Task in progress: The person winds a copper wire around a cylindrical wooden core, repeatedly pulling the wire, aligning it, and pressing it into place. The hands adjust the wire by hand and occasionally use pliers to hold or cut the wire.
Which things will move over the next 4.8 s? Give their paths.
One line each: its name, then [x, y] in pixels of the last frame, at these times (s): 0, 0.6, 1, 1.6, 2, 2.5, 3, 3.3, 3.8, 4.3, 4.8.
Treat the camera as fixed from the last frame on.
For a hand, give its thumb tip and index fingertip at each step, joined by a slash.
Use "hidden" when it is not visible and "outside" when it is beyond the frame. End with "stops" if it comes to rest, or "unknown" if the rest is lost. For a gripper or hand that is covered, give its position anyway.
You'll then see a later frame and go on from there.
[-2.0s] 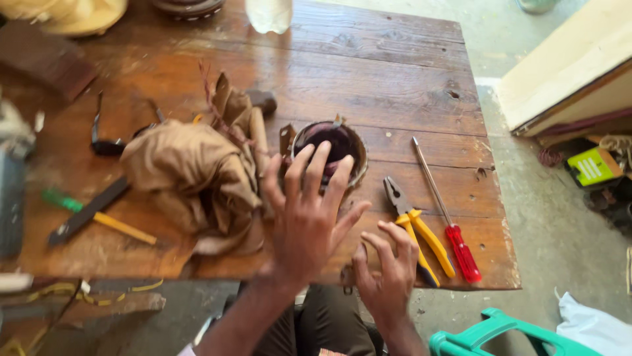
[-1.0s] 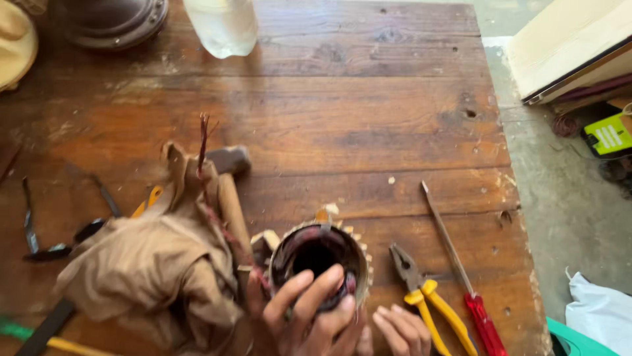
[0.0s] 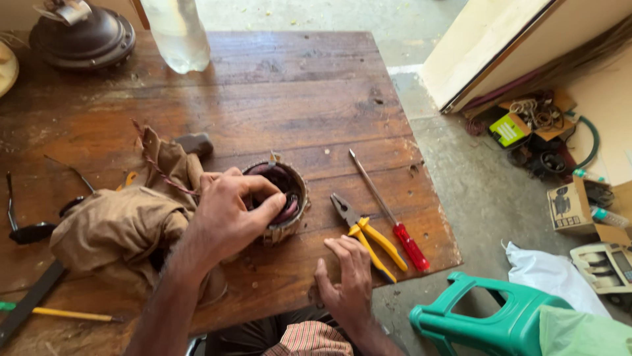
cylindrical motor stator with copper windings: [275, 200] [275, 201] [279, 199] [286, 198] [284, 202] [285, 209] [283, 204] [284, 203] [280, 208] [274, 205] [278, 203]
left hand: [281, 201]/[277, 198] [277, 174]/[272, 174] [285, 185]/[272, 167] [275, 181]/[276, 159] [271, 168]/[272, 125] [274, 173]/[271, 151] [277, 175]/[269, 158] [271, 169]/[267, 159] [266, 175]/[263, 157] [252, 159]/[253, 146] [256, 157]/[256, 150]
right hand: [322, 261]/[330, 240] [325, 252]/[334, 233] [326, 250]/[335, 230] [332, 196]/[350, 162] [283, 172]/[281, 151] [278, 159]/[281, 140] [289, 168]/[290, 156] [287, 148]/[296, 157] [286, 152]/[281, 144] [281, 157]/[281, 143] [281, 127]/[284, 136]

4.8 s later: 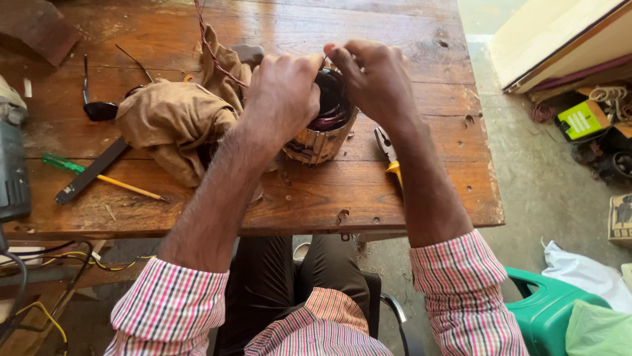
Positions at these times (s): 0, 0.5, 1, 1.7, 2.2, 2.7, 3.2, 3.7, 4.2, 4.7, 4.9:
cylindrical motor stator with copper windings: [324, 117] [313, 125] stops
twisted copper wire bundle: [217, 65] [217, 65] [234, 72] [242, 74] [350, 40] [378, 120] [376, 85] [374, 123] [383, 100] [369, 121] [370, 115]
left hand: [306, 81]/[306, 76] [285, 71]/[284, 71] [241, 89]/[258, 91] [304, 99]/[272, 110] [322, 91]/[328, 79] [330, 111]/[340, 111] [339, 95]/[357, 78] [332, 120]/[364, 120] [371, 97]/[375, 86] [359, 115]/[367, 119] [355, 112]/[362, 116]
right hand: [336, 51]/[337, 64] [308, 72]/[315, 63] [309, 80]/[310, 55] [312, 95]/[312, 62] [338, 107]/[321, 111] [371, 74]/[371, 96] [394, 138]/[385, 137] [402, 84]/[404, 95] [435, 98]/[456, 67] [379, 123]/[379, 111] [384, 131]/[373, 122]

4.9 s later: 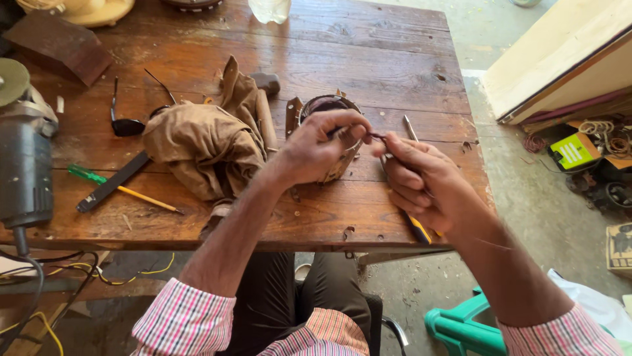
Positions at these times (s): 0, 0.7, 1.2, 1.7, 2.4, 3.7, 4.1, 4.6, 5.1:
twisted copper wire bundle: [377, 136] [379, 141] [383, 135] [384, 125] [393, 106] [246, 118] [235, 84] [235, 84] [232, 94]
left hand: [362, 134]/[368, 138] [367, 134]/[375, 140] [366, 128]/[371, 133] [363, 121]/[367, 130] [378, 140]/[375, 107] [235, 96]/[233, 104] [339, 127]/[329, 117] [356, 140]/[336, 144] [329, 94]/[325, 107]
right hand: [389, 152]/[378, 144] [395, 139]/[386, 149] [400, 144]/[388, 137] [407, 147]/[398, 146] [432, 113]/[433, 99] [453, 146]/[447, 130] [383, 179]/[389, 164] stops

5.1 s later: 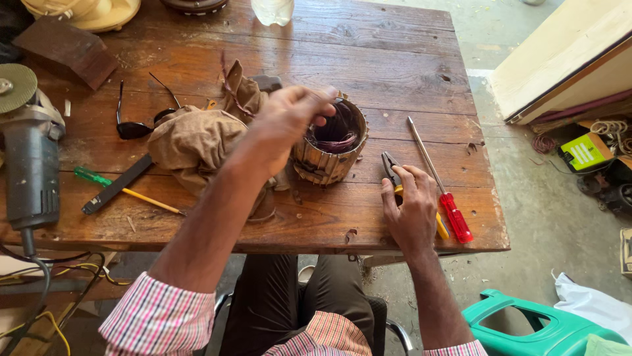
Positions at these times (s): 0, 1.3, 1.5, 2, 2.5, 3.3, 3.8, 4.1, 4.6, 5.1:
left hand: [331, 96]/[328, 108] [358, 161]/[351, 151] [353, 139]/[342, 137] [347, 116]/[330, 126] [338, 123]/[330, 121] [347, 163]/[334, 130] [348, 163]/[339, 147] [349, 159]/[339, 144] [344, 156]/[335, 143] [345, 156]/[333, 141]
right hand: [385, 181]/[396, 167] [384, 181]/[394, 167] [383, 182]/[393, 168] [386, 183]/[395, 168] [384, 181]/[392, 169] [356, 137]/[353, 124] [362, 143]/[355, 138] [359, 139]/[358, 120] [333, 126]/[346, 97] [328, 117]/[342, 95]

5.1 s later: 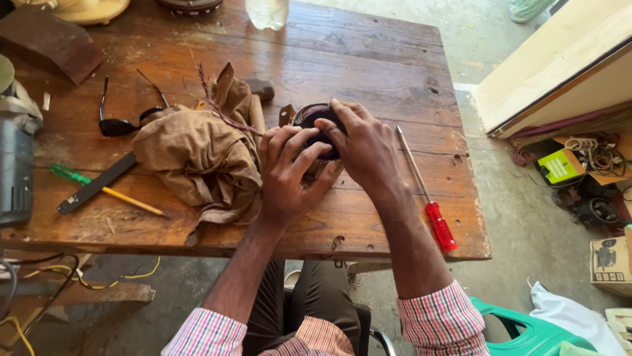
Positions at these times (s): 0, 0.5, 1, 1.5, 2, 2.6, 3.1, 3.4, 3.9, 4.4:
cylindrical motor stator with copper windings: [320, 140] [318, 144] [319, 147] [321, 150] stops
left hand: [335, 163]/[324, 147] [326, 147]/[317, 132] [329, 127]/[330, 120] [347, 114]/[341, 108] [345, 92]/[339, 82] [345, 88]/[338, 77] [345, 92]/[340, 82] [347, 91]/[341, 83] [347, 93]/[342, 89] [347, 93]/[341, 90]
right hand: [319, 123]/[334, 101] [325, 116]/[335, 99] [326, 123]/[337, 101] [333, 122]/[340, 109] [334, 119]/[345, 105] [337, 118]/[345, 108] [340, 117]/[344, 112] [339, 115]/[345, 105] stops

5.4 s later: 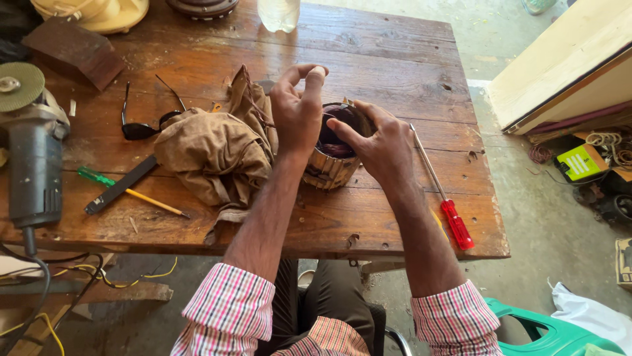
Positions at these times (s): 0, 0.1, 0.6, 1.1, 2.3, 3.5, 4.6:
twisted copper wire bundle: [254, 101] [254, 101] [254, 101] [254, 101] [285, 111] [381, 155] [393, 145]
left hand: [322, 69]/[327, 71] [327, 70]/[331, 73] [345, 116]/[328, 121] [325, 127]/[320, 127] [274, 110]/[304, 100] [370, 141]/[374, 136] [366, 135]/[376, 131]
right hand: [334, 125]/[357, 103] [335, 123]/[356, 102] [337, 129]/[354, 104] [336, 128]/[356, 102] [352, 117]/[359, 99] [387, 148]/[384, 162] [399, 145]/[387, 142]

